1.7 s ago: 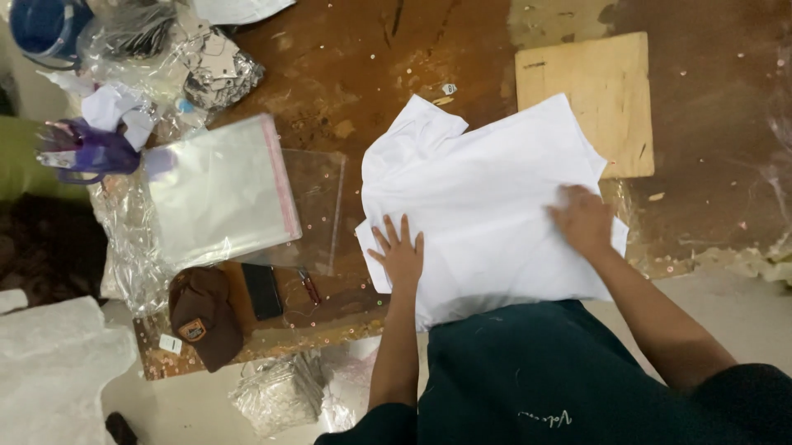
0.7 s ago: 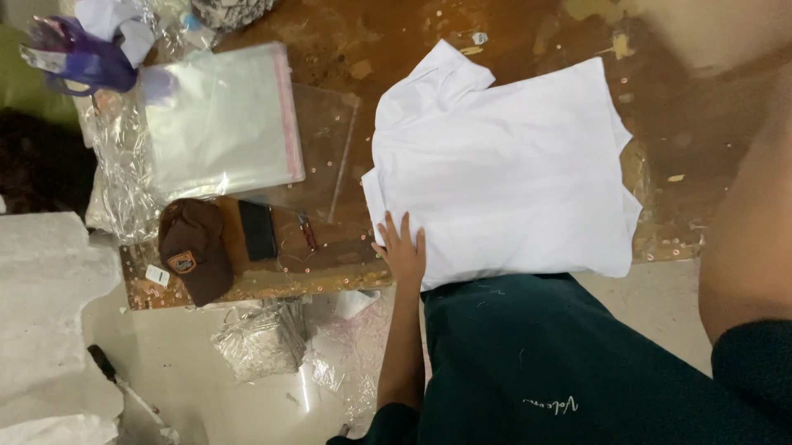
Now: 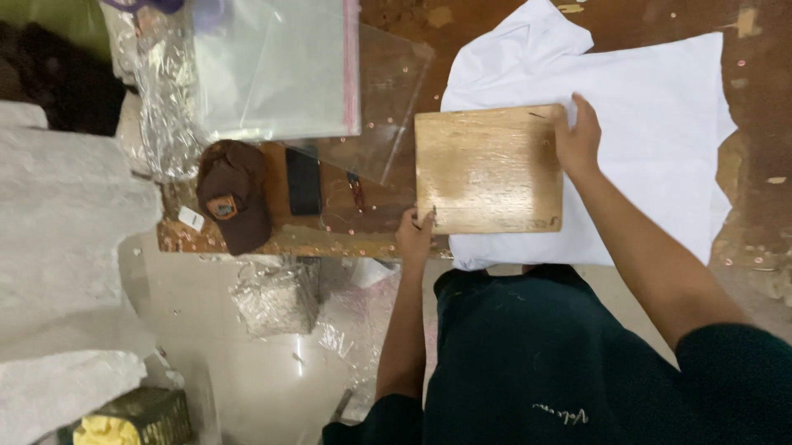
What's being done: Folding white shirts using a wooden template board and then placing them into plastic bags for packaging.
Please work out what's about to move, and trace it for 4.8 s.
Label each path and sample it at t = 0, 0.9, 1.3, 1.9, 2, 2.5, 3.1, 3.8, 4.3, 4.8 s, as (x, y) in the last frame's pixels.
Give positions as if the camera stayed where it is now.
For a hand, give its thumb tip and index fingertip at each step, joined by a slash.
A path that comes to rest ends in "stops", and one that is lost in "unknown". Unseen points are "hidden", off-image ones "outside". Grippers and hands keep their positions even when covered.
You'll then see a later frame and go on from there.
white short-sleeved shirt: (600, 142) (593, 167) (603, 180) (620, 155) (612, 151) (595, 133) (597, 125) (581, 163) (591, 162) (595, 169)
wooden template board: (489, 169) (477, 156) stops
left hand: (431, 214)/(421, 212) (468, 286)/(465, 280) (507, 297)/(492, 283) (511, 236)/(510, 200) (511, 240)/(518, 216) (507, 229)/(507, 204) (506, 42)/(480, 20) (477, 174)/(482, 161) (536, 148)/(539, 123) (566, 146)/(551, 125)
right hand: (561, 113)/(571, 104) (680, 283)/(644, 278) (677, 275)/(651, 276) (638, 233)/(645, 216) (596, 238)/(606, 219) (698, 219)/(716, 209) (678, 56)/(686, 25) (697, 152)/(695, 146) (547, 149)/(552, 119) (687, 126)/(702, 100)

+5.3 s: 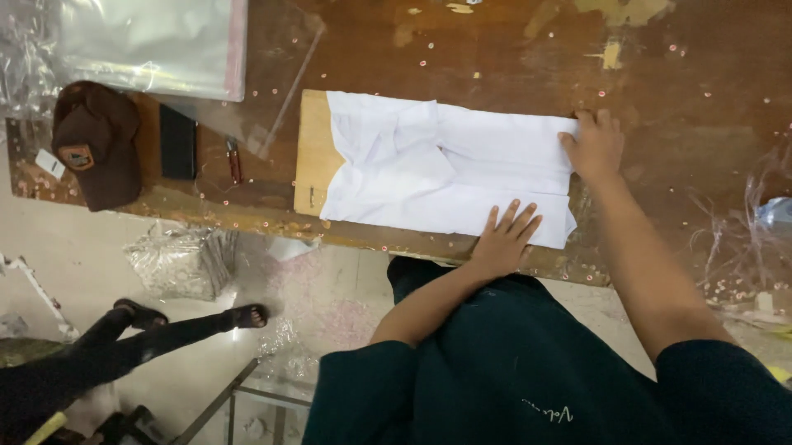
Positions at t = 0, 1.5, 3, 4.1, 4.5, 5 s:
white short-sleeved shirt: (452, 169) (346, 156) (376, 157) (382, 145) (397, 153) (427, 166)
wooden template board: (318, 155) (318, 155) (440, 221) (613, 144) stops
left hand: (529, 250)/(542, 220) (289, 201)/(287, 208) (350, 145)/(350, 120) (355, 193)/(329, 192) (367, 194)/(345, 173) (412, 224)/(426, 212)
right hand: (563, 136)/(579, 116) (350, 110)/(362, 98) (426, 227)/(427, 230) (455, 152)/(472, 144) (443, 153)/(456, 148) (419, 176)/(437, 176)

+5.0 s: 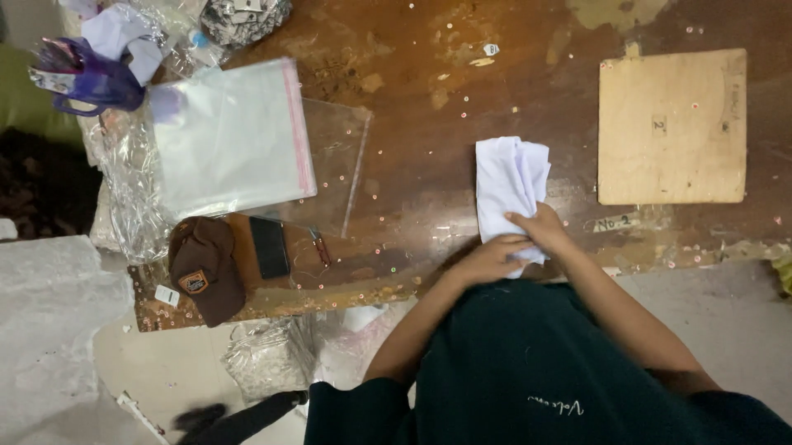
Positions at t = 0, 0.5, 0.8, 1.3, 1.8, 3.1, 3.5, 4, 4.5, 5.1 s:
white short-sleeved shirt: (511, 201) (527, 218) (545, 227) (571, 228) (603, 243) (498, 172) (493, 173) (483, 166) (487, 184) (503, 155)
clear plastic bag: (319, 169) (319, 172) (328, 168) (437, 187) (442, 181) (490, 163) (500, 176) (502, 187) (495, 190) (507, 161)
left hand: (520, 257)/(527, 242) (360, 206)/(355, 208) (371, 212)/(352, 195) (488, 262)/(486, 237) (508, 216)/(507, 191) (573, 261)/(592, 244) (581, 281)/(597, 265) (580, 285)/(588, 259) (473, 245)/(438, 245) (562, 215)/(561, 194)
right hand: (505, 212)/(516, 207) (522, 227)/(533, 226) (539, 235)/(551, 234) (564, 239)/(574, 245) (591, 258)/(601, 248) (524, 217)/(531, 212) (511, 213)/(520, 206) (514, 209)/(520, 179) (503, 252)/(494, 229) (509, 248)/(500, 249)

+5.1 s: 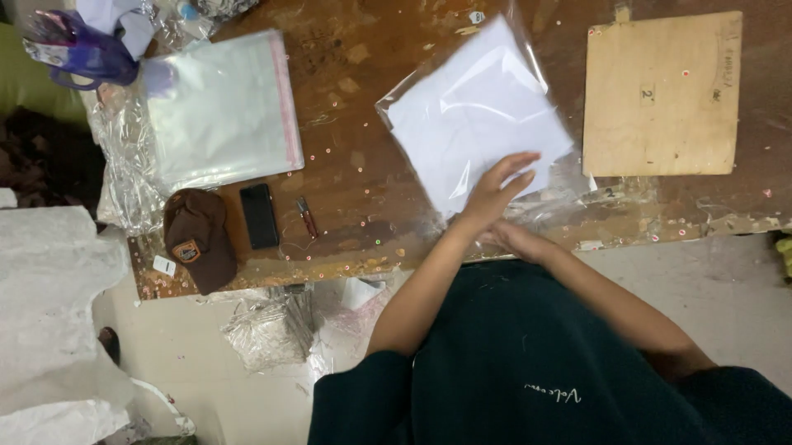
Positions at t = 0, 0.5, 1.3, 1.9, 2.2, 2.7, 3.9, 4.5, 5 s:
white short-sleeved shirt: (480, 121) (464, 120) (457, 122) (452, 121) (452, 121) (452, 121) (468, 137) stops
clear plastic bag: (483, 126) (465, 127) (461, 136) (457, 134) (457, 138) (454, 138) (470, 142) stops
left hand: (530, 177)/(532, 157) (438, 216)/(418, 186) (446, 235)/(439, 221) (406, 209)/(415, 220) (407, 212)/(406, 204) (419, 232)/(421, 232) (459, 198)/(457, 170) (454, 184)/(447, 155) (456, 181)/(448, 145)
right hand: (487, 217)/(481, 219) (524, 204)/(526, 178) (452, 243)/(452, 239) (598, 196)/(604, 199) (763, 192)/(787, 185) (514, 221)/(510, 185) (483, 197)/(478, 170) (466, 194)/(464, 160) (469, 188)/(466, 154)

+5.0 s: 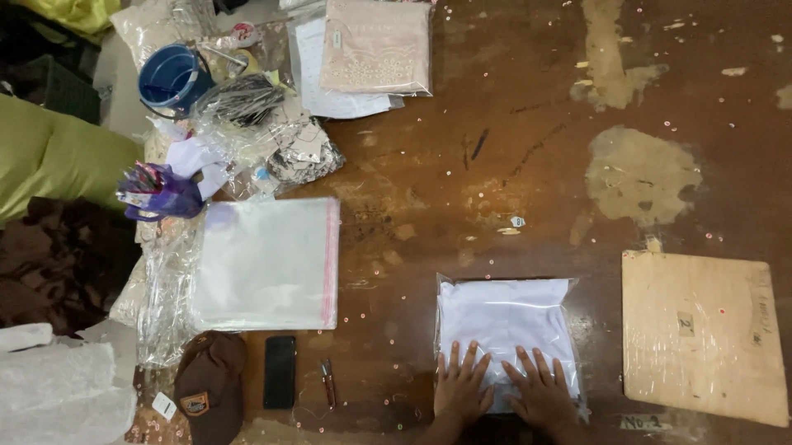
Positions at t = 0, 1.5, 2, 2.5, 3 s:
white short-sleeved shirt: (505, 344) (507, 341) (507, 341) (506, 344) (504, 378)
clear plastic bag: (507, 345) (508, 342) (510, 343) (509, 350) (508, 388)
left hand: (493, 388)/(489, 352) (495, 390)/(491, 354) (494, 388)/(491, 355) (492, 395)/(488, 361) outside/(496, 412)
right hand: (506, 396)/(505, 362) (506, 397)/(506, 363) (505, 397)/(507, 364) (504, 402)/(505, 370) (521, 388)/(534, 358)

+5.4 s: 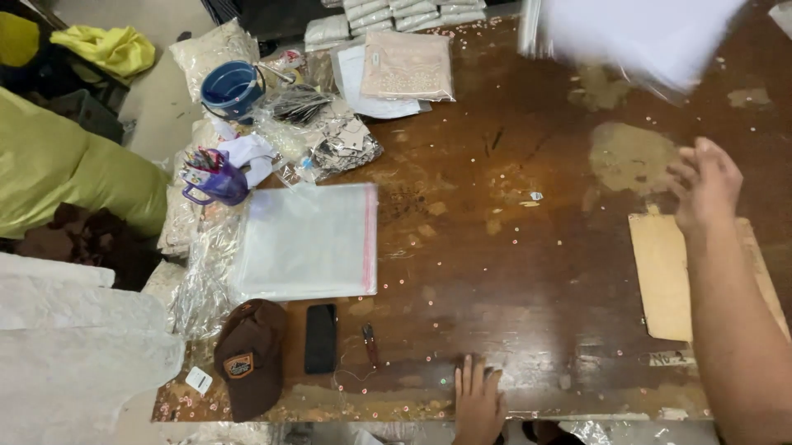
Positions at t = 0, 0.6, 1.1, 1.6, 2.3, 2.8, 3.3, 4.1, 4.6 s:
white short-sleeved shirt: hidden hidden hidden outside outside outside hidden outside (740, 399)
left hand: (503, 396)/(502, 371) (534, 400)/(521, 368) outside outside outside outside unknown
right hand: (690, 158)/(686, 152) (548, 364)/(550, 331) (556, 372)/(556, 339) outside/(510, 436) outside outside outside (739, 437)/(747, 443) (761, 295)/(771, 284)

